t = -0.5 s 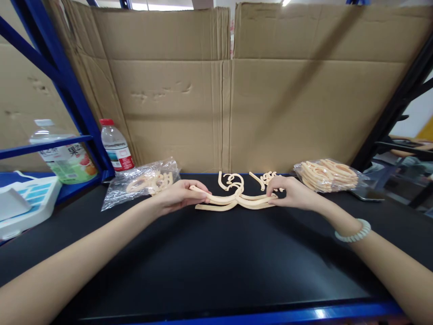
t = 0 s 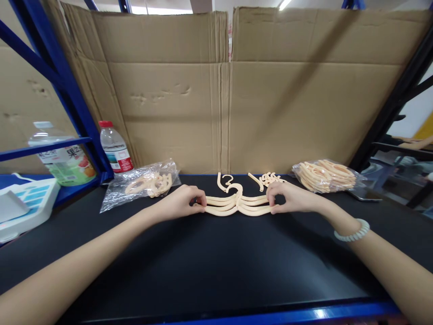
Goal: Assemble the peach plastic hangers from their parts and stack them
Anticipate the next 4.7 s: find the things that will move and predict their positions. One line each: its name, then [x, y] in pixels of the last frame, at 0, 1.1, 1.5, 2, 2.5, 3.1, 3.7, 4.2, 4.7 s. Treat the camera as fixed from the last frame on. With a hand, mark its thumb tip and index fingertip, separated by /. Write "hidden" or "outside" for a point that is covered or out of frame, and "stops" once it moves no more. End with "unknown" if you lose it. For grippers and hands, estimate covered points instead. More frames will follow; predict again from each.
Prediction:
left hand: [204, 208]/[205, 209] [228, 224]/[226, 203] [228, 223]/[224, 200] [227, 223]/[224, 200] [219, 235]/[221, 237] [212, 238]/[219, 236] [215, 237]/[220, 240] [216, 232]/[222, 239] [218, 231]/[223, 239]
right hand: [270, 211]/[273, 209] [249, 214]/[247, 195] [248, 212]/[245, 194] [248, 213]/[245, 194] [259, 189]/[253, 188] [254, 217]/[252, 223] [256, 233]/[252, 237] stops

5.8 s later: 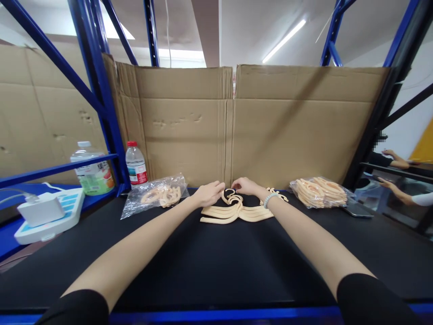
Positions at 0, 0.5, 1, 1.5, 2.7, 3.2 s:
peach plastic hanger arm: [223, 196] [222, 195] [221, 193] [225, 205] [219, 219] [219, 220]
peach plastic hanger hook: [230, 191] [228, 187] [255, 194] [252, 212] [246, 216] [246, 216]
left hand: [222, 193]/[223, 194] [222, 199]/[223, 200] [223, 207]/[225, 212] [230, 215]/[226, 203] [235, 226]/[227, 226] [236, 227]/[229, 227]
right hand: [237, 191]/[232, 191] [233, 189]/[230, 189] [259, 189]/[261, 195] [253, 204]/[249, 208] [242, 222]/[240, 223] [242, 220]/[241, 223]

